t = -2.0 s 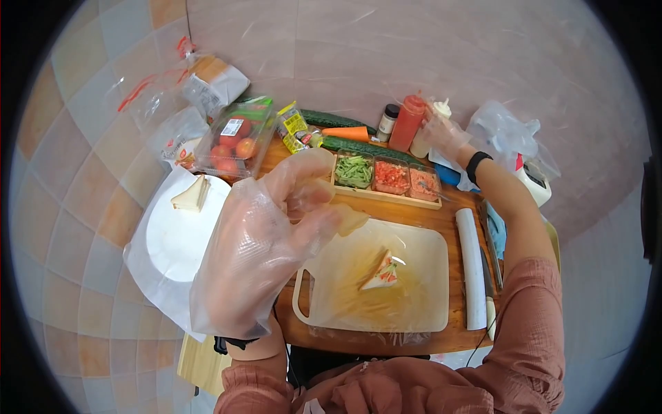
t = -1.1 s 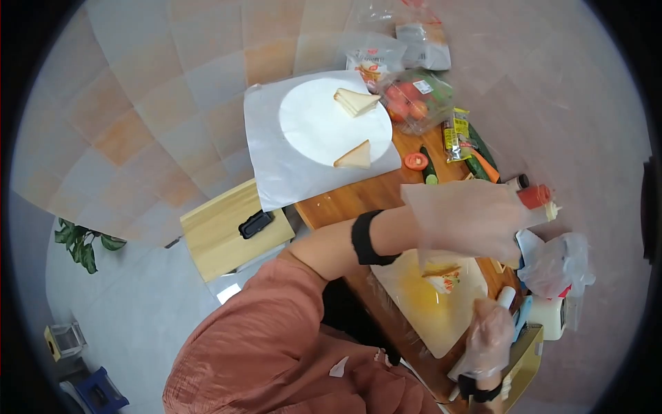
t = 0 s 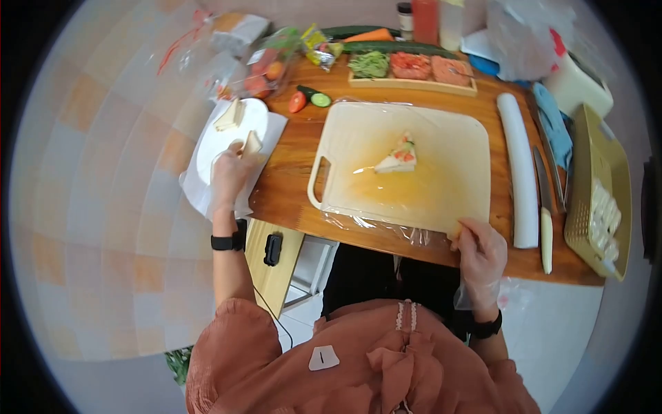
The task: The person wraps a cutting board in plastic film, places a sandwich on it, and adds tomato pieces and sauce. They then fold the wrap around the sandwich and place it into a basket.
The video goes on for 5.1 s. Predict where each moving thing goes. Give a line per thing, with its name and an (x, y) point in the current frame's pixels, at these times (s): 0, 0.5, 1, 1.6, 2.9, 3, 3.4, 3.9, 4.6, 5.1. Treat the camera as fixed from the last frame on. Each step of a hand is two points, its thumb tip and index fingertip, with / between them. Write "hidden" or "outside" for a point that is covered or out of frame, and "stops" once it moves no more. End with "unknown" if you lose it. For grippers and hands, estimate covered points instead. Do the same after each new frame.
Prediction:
triangular white bread slice: (251, 145) (253, 143) (251, 146) (378, 189) (405, 151) stops
left hand: (254, 156)/(242, 143) (254, 154)/(244, 146) (246, 155)/(244, 150) (358, 204)/(355, 191) (373, 210)/(371, 195) (375, 210)/(372, 194) (379, 215)/(378, 195) (380, 216)/(379, 196) (381, 213)/(382, 186) (400, 219)/(395, 183)
right hand: (466, 228)/(463, 221) (459, 231)/(458, 223) (459, 230)/(457, 222) (449, 222)/(446, 206) (413, 149)/(417, 140) (413, 147)/(417, 140) (416, 150)/(420, 142) (414, 151)/(418, 140) (411, 151)/(415, 136) (417, 154)/(416, 140)

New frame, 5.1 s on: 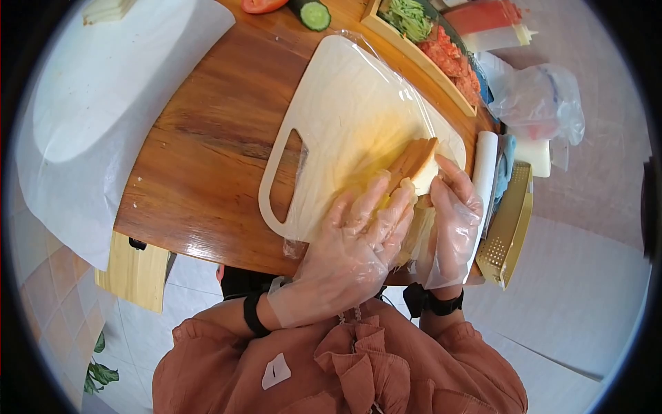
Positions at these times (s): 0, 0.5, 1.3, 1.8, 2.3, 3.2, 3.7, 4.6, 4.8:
triangular white bread slice: (422, 171) (419, 171) (413, 168) (422, 178) (417, 161) (410, 164) stops
left hand: (391, 254)/(401, 213) (391, 253)/(395, 209) (386, 249)/(399, 204) (395, 278)/(424, 237) (418, 205)/(447, 191) (418, 188)/(437, 177) (414, 186)/(426, 176) (418, 192)/(433, 185) (418, 191)/(434, 184)
right hand: (435, 184)/(434, 160) (435, 184)/(433, 160) (423, 182)/(434, 165) (424, 180)/(434, 166) (420, 176)/(423, 169) (471, 229)/(471, 217) (435, 280)/(442, 270) (452, 263)/(451, 259) (442, 275)/(441, 270)

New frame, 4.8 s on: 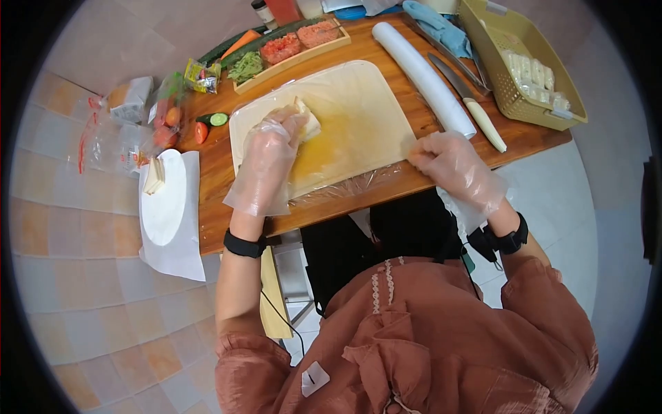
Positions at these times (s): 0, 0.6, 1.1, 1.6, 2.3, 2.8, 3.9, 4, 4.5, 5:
clear plastic wrap sheet: (331, 137) (333, 133) (330, 133) (323, 126) (315, 126) (313, 126) (310, 131) (309, 131) (301, 135) (300, 135)
left hand: (295, 133)/(304, 118) (292, 135)/(302, 120) (293, 136)/(299, 120) (289, 137)/(296, 122) (283, 125)/(272, 96) (283, 125)/(270, 101) (282, 135)/(276, 122) (279, 136)/(276, 124) (262, 129)/(259, 123) (267, 114)/(270, 121)
right hand: (413, 160)/(418, 157) (397, 164)/(400, 167) (375, 144)/(376, 156) (320, 101)/(310, 108) (286, 94)/(294, 104) (284, 99)/(296, 106) (281, 107)/(282, 114) (280, 106)/(278, 112) (280, 103)/(272, 100) (284, 102)/(278, 98)

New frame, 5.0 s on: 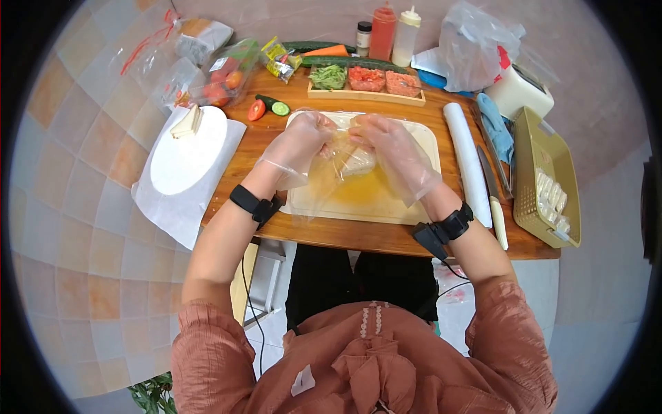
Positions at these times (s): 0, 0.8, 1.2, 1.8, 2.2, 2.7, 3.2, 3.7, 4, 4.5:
clear plastic wrap sheet: (338, 161) (328, 160) (333, 154) (341, 148) (341, 149) (341, 150) (344, 159) (354, 150) (367, 147) (345, 160)
left hand: (336, 132)/(335, 139) (297, 130)/(299, 129) (339, 191)/(349, 168) (343, 188)/(351, 166) (343, 189)/(348, 171) (339, 185)/(344, 169) (339, 168)/(332, 161) (348, 164)/(342, 155) (346, 164)/(340, 161) (345, 165)/(340, 161)
right hand: (362, 132)/(354, 124) (365, 148)/(354, 142) (364, 148)/(355, 141) (384, 125)/(370, 114) (369, 148)/(355, 146) (371, 149)/(356, 147) (364, 151)/(355, 149) (370, 142)/(356, 134) (394, 110)/(389, 103) (362, 158)/(361, 150)

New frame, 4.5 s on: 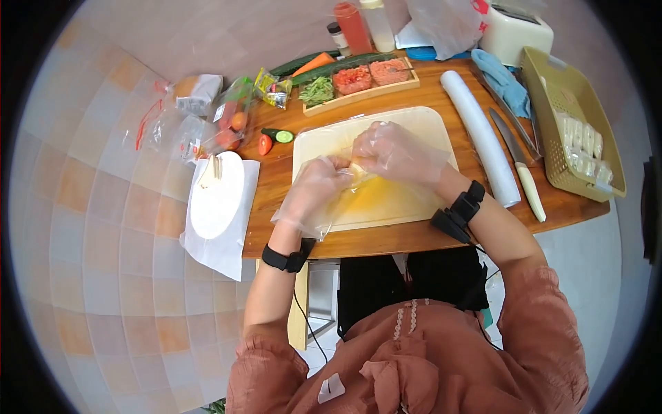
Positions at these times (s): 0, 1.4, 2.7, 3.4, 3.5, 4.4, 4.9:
clear plastic wrap sheet: (349, 171) (333, 166) (342, 166) (356, 166) (357, 167) (369, 171) (362, 169)
left hand: (349, 176)/(347, 171) (294, 130)/(292, 132) (312, 105)/(311, 113) (360, 114)/(362, 121) (366, 120)/(368, 126) (386, 144)/(387, 140) (373, 139)/(378, 135)
right hand: (362, 165)/(359, 157) (365, 164)/(367, 162) (363, 163)/(376, 155) (363, 163)/(379, 153) (363, 163)/(379, 153) (364, 155)/(369, 151) (368, 161)/(383, 156)

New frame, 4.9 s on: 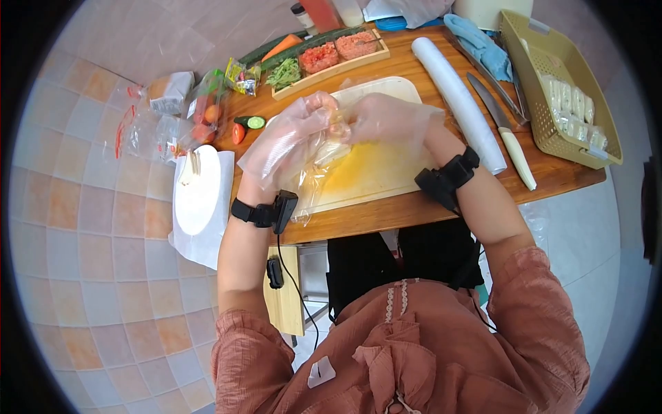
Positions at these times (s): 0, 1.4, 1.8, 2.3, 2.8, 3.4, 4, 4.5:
clear plastic wrap sheet: (328, 147) (348, 126) (345, 130) (348, 130) (346, 129) (342, 129) (346, 126) (343, 132)
left hand: (331, 114)/(338, 110) (364, 169)/(364, 166) (339, 181)/(345, 174) (328, 146)/(335, 131) (325, 161)/(331, 141) (331, 166)/(336, 141) (327, 158)/(330, 140) (332, 142)/(332, 133)
right hand: (334, 138)/(353, 131) (379, 125)/(380, 124) (372, 121)/(377, 122) (368, 121)/(376, 117) (379, 104)/(390, 101) (358, 129)/(364, 131) (373, 133)/(374, 132) (356, 131)/(358, 135)

